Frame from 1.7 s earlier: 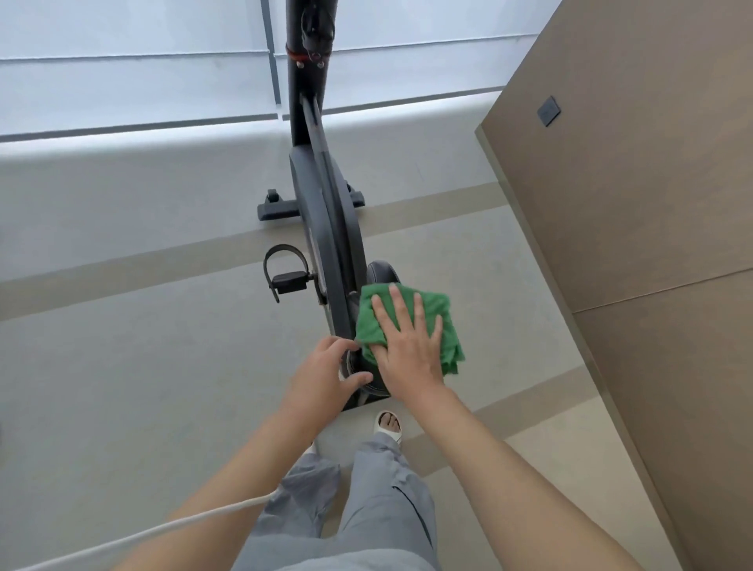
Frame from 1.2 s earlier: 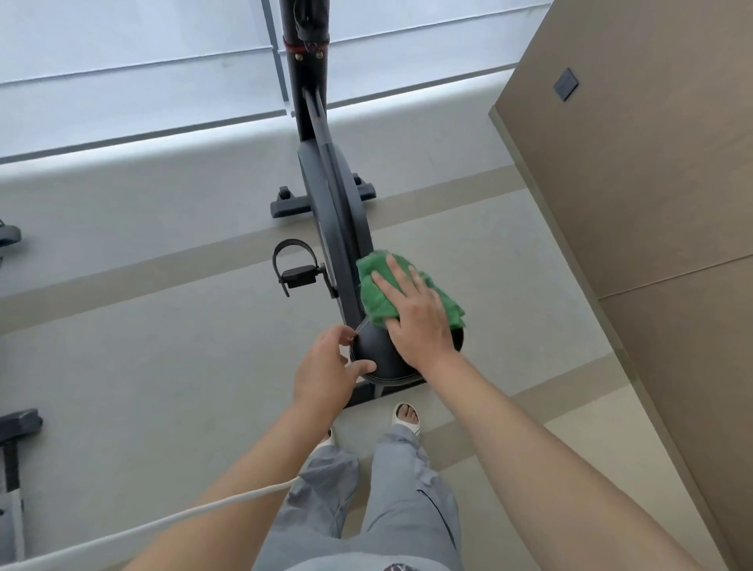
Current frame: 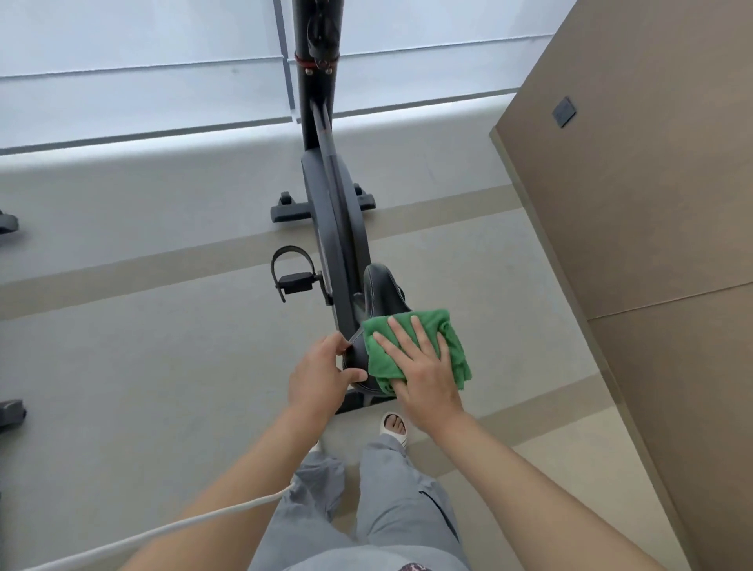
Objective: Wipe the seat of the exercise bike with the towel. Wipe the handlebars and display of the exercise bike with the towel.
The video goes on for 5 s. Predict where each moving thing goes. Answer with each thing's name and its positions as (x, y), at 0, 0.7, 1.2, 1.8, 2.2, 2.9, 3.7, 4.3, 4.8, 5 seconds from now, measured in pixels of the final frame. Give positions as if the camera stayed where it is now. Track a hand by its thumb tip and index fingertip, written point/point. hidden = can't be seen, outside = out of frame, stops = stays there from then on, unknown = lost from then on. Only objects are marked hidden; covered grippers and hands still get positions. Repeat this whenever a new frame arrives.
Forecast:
green towel: (414, 346) (423, 352) (366, 283) (389, 354) (330, 371) (61, 480) outside outside outside outside
left hand: (365, 373)/(348, 353) (363, 373)/(349, 352) (358, 380)/(350, 347) (300, 421)/(320, 405) (224, 476)/(244, 463) outside outside outside outside outside
right hand: (392, 371)/(378, 331) (400, 386)/(386, 347) (363, 296)/(351, 276) (365, 396)/(340, 369) (337, 376)/(320, 371) (72, 375)/(93, 417) outside outside outside outside

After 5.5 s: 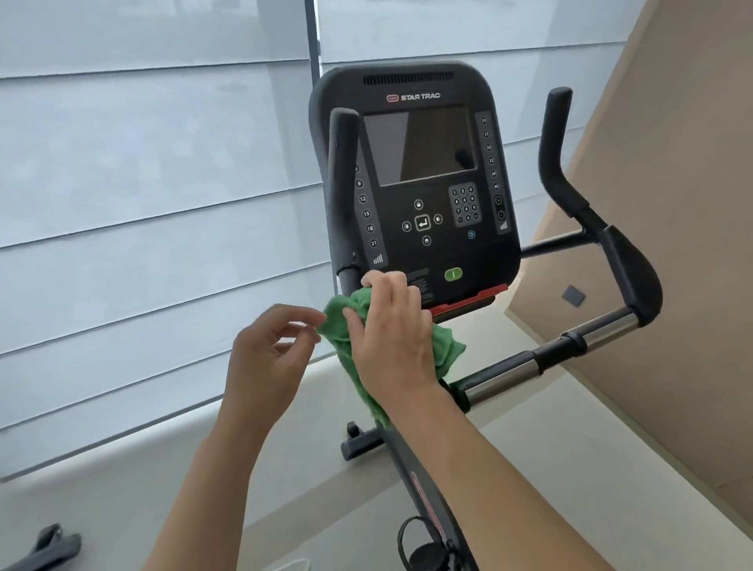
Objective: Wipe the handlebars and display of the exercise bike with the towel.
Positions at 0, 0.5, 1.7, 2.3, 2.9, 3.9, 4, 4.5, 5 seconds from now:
green towel: (379, 341) (387, 373) (368, 339) (372, 337) (424, 478) (396, 362) (396, 353) (405, 352) (353, 363)
left hand: (305, 337)/(324, 326) (309, 327)/(327, 321) (285, 343)/(301, 333) (303, 351)/(319, 345) (363, 367)/(368, 361) (365, 365)/(348, 371) (364, 366)/(346, 370) (363, 367)/(344, 374) (310, 349)/(304, 351)
right hand: (350, 309)/(366, 290) (376, 387)/(383, 348) (341, 306)/(360, 296) (358, 305)/(374, 295) (425, 476)/(427, 442) (368, 347)/(403, 315) (357, 316)/(387, 306) (367, 318)/(390, 308) (358, 359)/(352, 316)

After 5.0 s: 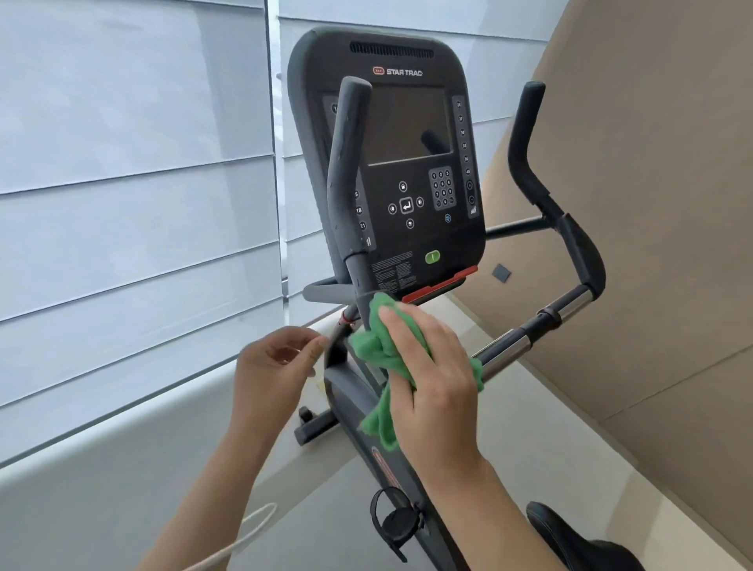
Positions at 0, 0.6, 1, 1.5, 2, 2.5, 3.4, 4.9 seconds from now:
green towel: (393, 353) (428, 383) (468, 398) (422, 337) (437, 355) (442, 243) (336, 133) (341, 131)
left hand: (325, 341)/(324, 344) (360, 332)/(368, 329) (389, 365)/(407, 361) (384, 365)/(372, 370) (393, 364)/(381, 366) (362, 300)/(366, 299) (324, 201)/(322, 196) (290, 209)/(287, 206)
right hand: (396, 349)/(390, 306) (422, 403)/(382, 394) (470, 418)/(441, 393) (400, 289)/(403, 308) (431, 349)/(420, 311) (442, 234)/(440, 184) (314, 98)/(330, 90) (334, 152)/(320, 94)

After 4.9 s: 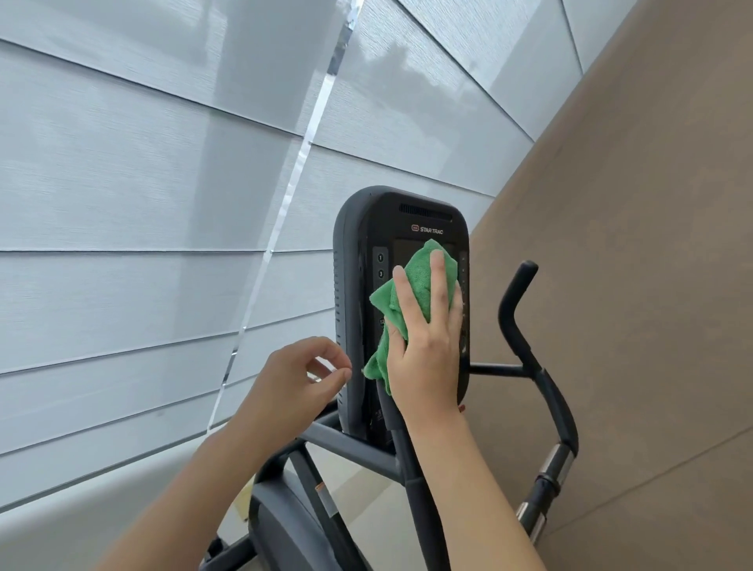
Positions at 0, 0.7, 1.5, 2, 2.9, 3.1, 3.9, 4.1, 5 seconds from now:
green towel: (412, 304) (393, 396) (396, 380) (429, 459) (396, 429) (399, 429) (401, 431) (391, 422) (422, 281)
left hand: (345, 371)/(348, 372) (348, 385)/(353, 390) (340, 404)/(353, 405) (380, 402)/(397, 383) (365, 387)/(384, 387) (371, 384)/(391, 385) (370, 389)/(394, 386) (360, 389)/(384, 384) (353, 372)/(388, 372)
right hand: (398, 318)/(401, 270) (413, 424)/(373, 391) (389, 403)/(389, 370) (430, 478)/(414, 445) (374, 453)/(422, 420) (377, 459)/(406, 423) (381, 453)/(404, 431) (367, 442)/(410, 415) (405, 285)/(446, 260)

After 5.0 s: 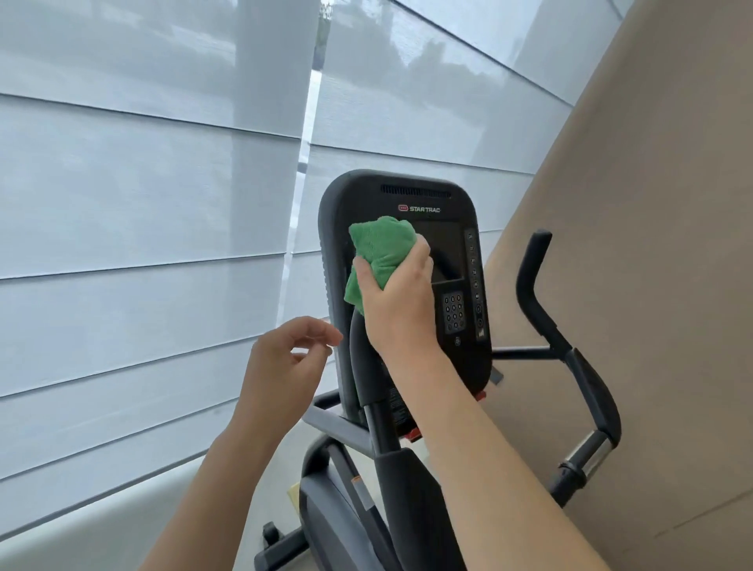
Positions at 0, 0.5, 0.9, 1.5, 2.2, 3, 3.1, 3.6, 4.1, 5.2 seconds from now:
green towel: (380, 253) (408, 317) (365, 246) (357, 238) (368, 252) (346, 346) (347, 344) (373, 401) (418, 509) outside
left hand: (316, 348)/(342, 344) (323, 340)/(350, 335) (362, 387)/(393, 397) (376, 403)/(394, 414) (343, 453)/(360, 472) (329, 445)/(348, 464) (310, 445)/(331, 460) (326, 478)/(353, 495) (387, 565)/outside (439, 543)/(451, 521)
right hand: (358, 257)/(406, 230) (389, 327)/(409, 303) (355, 253)/(374, 246) (360, 240)/(366, 234) (327, 284)/(344, 276) (324, 385)/(332, 394) (324, 392)/(326, 398) (342, 475)/(344, 469) (408, 549)/(382, 522) outside/(553, 560)

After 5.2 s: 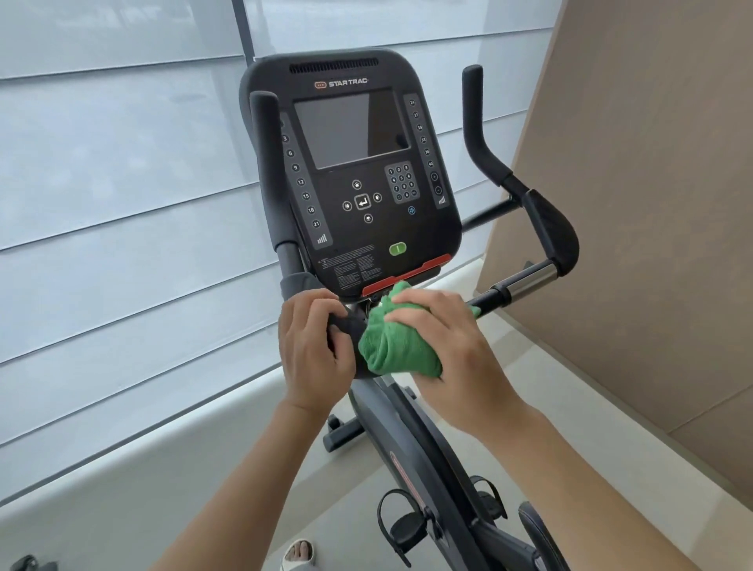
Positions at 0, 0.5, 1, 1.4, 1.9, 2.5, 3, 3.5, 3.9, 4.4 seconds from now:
green towel: (400, 336) (321, 284) (333, 306) (361, 314) (437, 298) (455, 318) (522, 269) (411, 342) (483, 300) (504, 278)
left hand: (329, 331)/(338, 316) (333, 350)/(321, 319) (338, 356)/(325, 334) (340, 362)/(322, 349) (359, 314)/(364, 314) (376, 301)/(368, 325) (376, 301)/(366, 325) (366, 292)/(356, 318) (372, 295)/(365, 321) (370, 296)/(361, 320)
right hand: (404, 350)/(391, 315) (302, 286)/(319, 280) (323, 313)/(329, 286) (363, 335)/(353, 281) (419, 323)/(435, 277) (432, 309)/(440, 304) (507, 247)/(524, 272) (377, 337)/(390, 338) (468, 278)/(477, 293) (490, 255)/(503, 286)

